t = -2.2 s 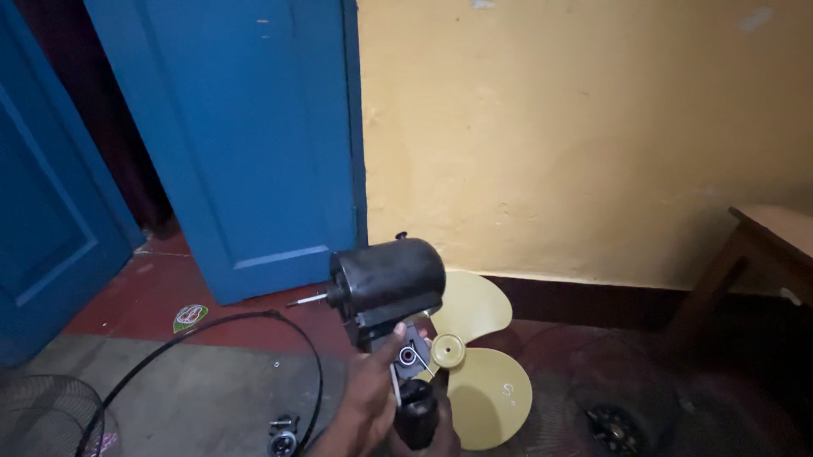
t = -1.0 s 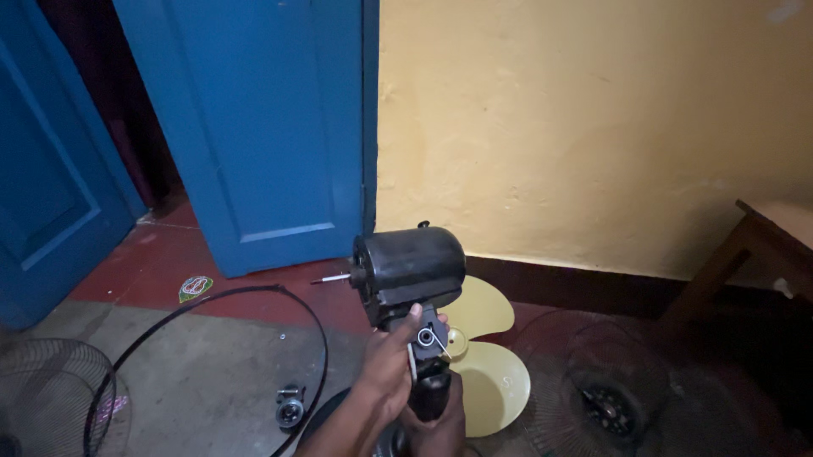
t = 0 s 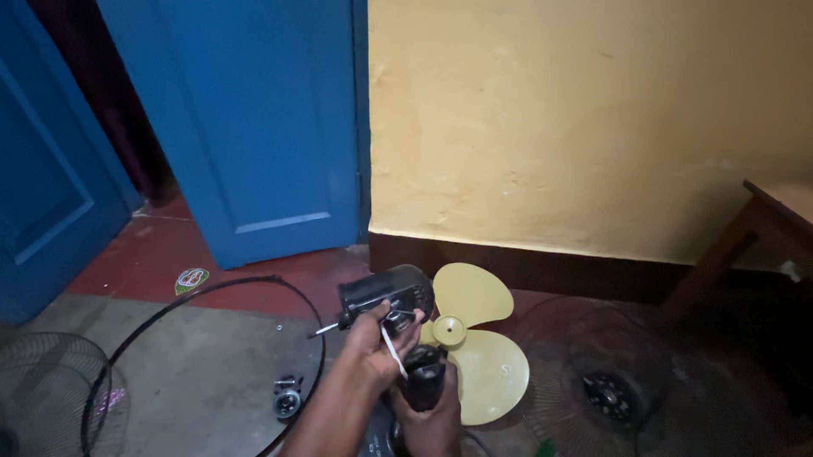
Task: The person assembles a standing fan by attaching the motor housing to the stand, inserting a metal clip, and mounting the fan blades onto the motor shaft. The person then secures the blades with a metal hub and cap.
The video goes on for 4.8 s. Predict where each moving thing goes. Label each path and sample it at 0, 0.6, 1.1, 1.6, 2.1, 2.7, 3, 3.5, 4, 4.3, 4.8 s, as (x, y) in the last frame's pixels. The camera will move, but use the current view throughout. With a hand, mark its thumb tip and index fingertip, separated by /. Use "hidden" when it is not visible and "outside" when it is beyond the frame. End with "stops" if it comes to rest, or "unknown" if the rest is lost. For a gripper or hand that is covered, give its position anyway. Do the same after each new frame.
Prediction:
black fan motor housing: (385, 297) (383, 300) (385, 299) (385, 303) (400, 290) (412, 280) (411, 285) (403, 308) stops
black fan stand with round base: (423, 383) (421, 384) (423, 385) (423, 386) (436, 411) (459, 439) (457, 440) (439, 439) (445, 448) stops
left hand: (387, 303)/(401, 306) (381, 308)/(398, 317) (384, 307)/(401, 316) (382, 312)/(399, 320) (396, 312)/(419, 323) (405, 310)/(448, 330) (413, 319)/(446, 333) (407, 334)/(432, 346) (405, 338)/(427, 349) (404, 335)/(424, 343) (405, 335)/(432, 345)
right hand: (388, 385)/(428, 356) (387, 386)/(423, 360) (385, 387)/(420, 360) (387, 387)/(421, 361) (404, 408)/(453, 373) (427, 422)/(481, 384) (425, 415)/(473, 385) (412, 433)/(458, 400) outside outside outside

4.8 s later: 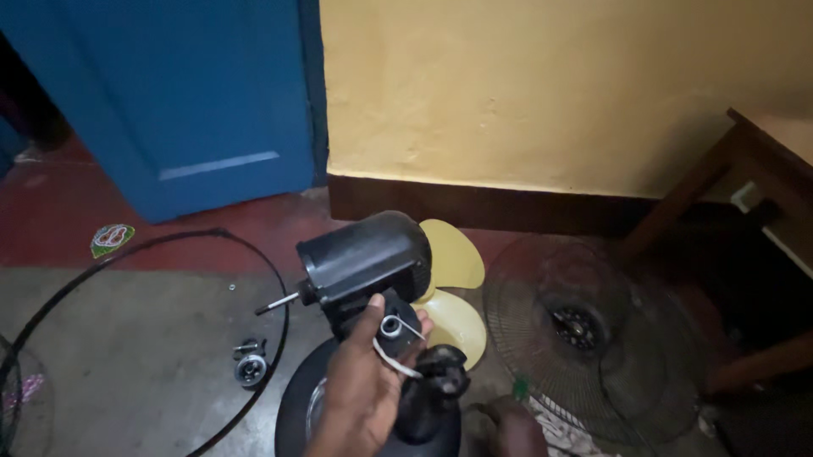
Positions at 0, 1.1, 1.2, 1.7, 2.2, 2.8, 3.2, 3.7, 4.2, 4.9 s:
black fan motor housing: (365, 263) (354, 303) (354, 312) (351, 332) (361, 343) (378, 351) (374, 363) (383, 365) (380, 369) (396, 333)
black fan stand with round base: (426, 400) (426, 400) (426, 400) (426, 400) (426, 400) (426, 400) (426, 400) (426, 400) (445, 407) (434, 404)
left hand: (375, 301)/(406, 306) (369, 328)/(396, 329) (371, 327)/(395, 330) (369, 342)/(401, 346) (384, 361)/(404, 368) (393, 364)/(419, 371) (389, 371)/(424, 376) (413, 386)/(411, 403) (474, 408)/(414, 357) (455, 413)/(432, 360)
right hand: (488, 420)/(490, 408) (438, 349)/(438, 338) (430, 345)/(433, 337) (424, 337)/(428, 336) (444, 349)/(455, 347) (452, 360)/(461, 356) (449, 358)/(458, 357) (452, 363)/(460, 363) (472, 357)/(477, 351) (514, 394)/(525, 389)

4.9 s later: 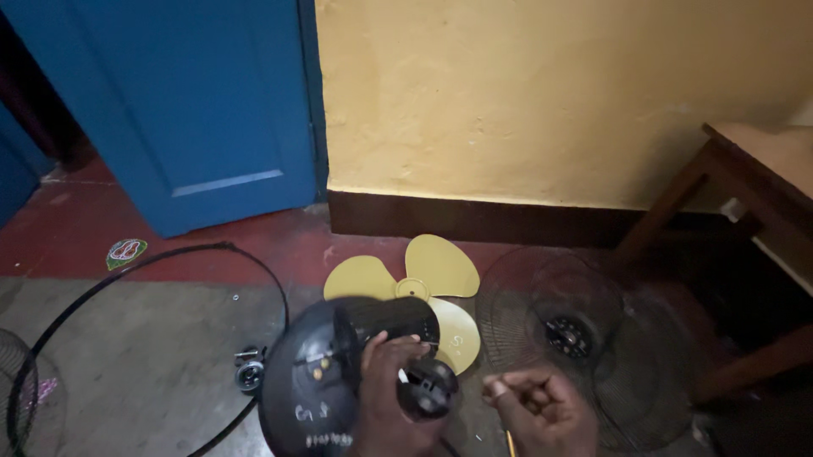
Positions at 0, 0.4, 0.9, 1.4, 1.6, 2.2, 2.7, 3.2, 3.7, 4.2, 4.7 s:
black fan motor housing: (387, 328) (360, 317) (347, 309) (367, 326) (366, 325) (360, 320) (351, 327) (336, 335) (346, 339) (350, 345) (337, 340)
black fan stand with round base: (423, 394) (411, 387) (414, 386) (428, 424) (428, 422) (424, 408) (412, 382) (408, 382) (426, 400) (431, 402) (416, 391)
left hand: (443, 403)/(420, 351) (435, 383)/(401, 339) (426, 386)/(394, 343) (408, 375)/(406, 374) (414, 384)/(412, 369) (420, 402)/(399, 364) (430, 375)/(390, 339) (429, 370)/(384, 325) (439, 387)/(398, 340) (434, 381)/(405, 354) (430, 376)/(387, 337)
right hand: (499, 387)/(509, 382) (469, 394)/(474, 386) (486, 427)/(489, 413) outside/(500, 446) (491, 450)/(485, 431) (496, 446)/(492, 440) (425, 371)/(425, 347) (369, 349)/(358, 339) (378, 358)/(368, 354) (381, 377)/(369, 368) (379, 368)/(363, 355)

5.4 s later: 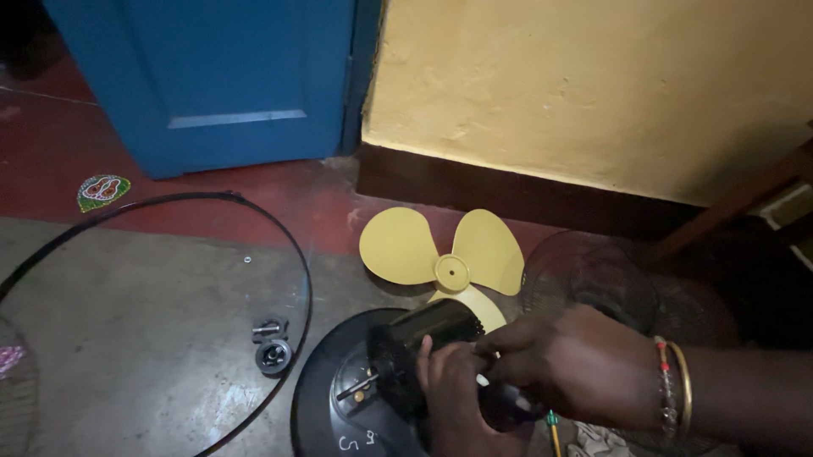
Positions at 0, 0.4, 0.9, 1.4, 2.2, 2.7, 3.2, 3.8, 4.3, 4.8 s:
black fan motor housing: (422, 340) (425, 340) (436, 342) (436, 339) (431, 351) (431, 354) (440, 359) (430, 331) (548, 317) (567, 307)
black fan stand with round base: (503, 405) (501, 401) (502, 407) (500, 408) outside outside outside (448, 424) (482, 415) (494, 394)
left hand: (538, 397)/(484, 350) (539, 399)/(490, 347) (536, 403)/(492, 350) (541, 404)/(491, 347) (487, 428)/(494, 426) (478, 426)/(485, 421) (480, 427)/(483, 427) (427, 399)/(427, 387) (588, 398)/(555, 353) (624, 402)/(552, 336)
right hand: (532, 391)/(497, 378) (536, 393)/(489, 374) (535, 394)/(502, 373) (542, 403)/(502, 378) (503, 453)/(498, 411) (484, 455)/(495, 412) (487, 430)/(489, 419) (514, 414)/(507, 386) (531, 404)/(515, 374) (543, 397)/(533, 357)

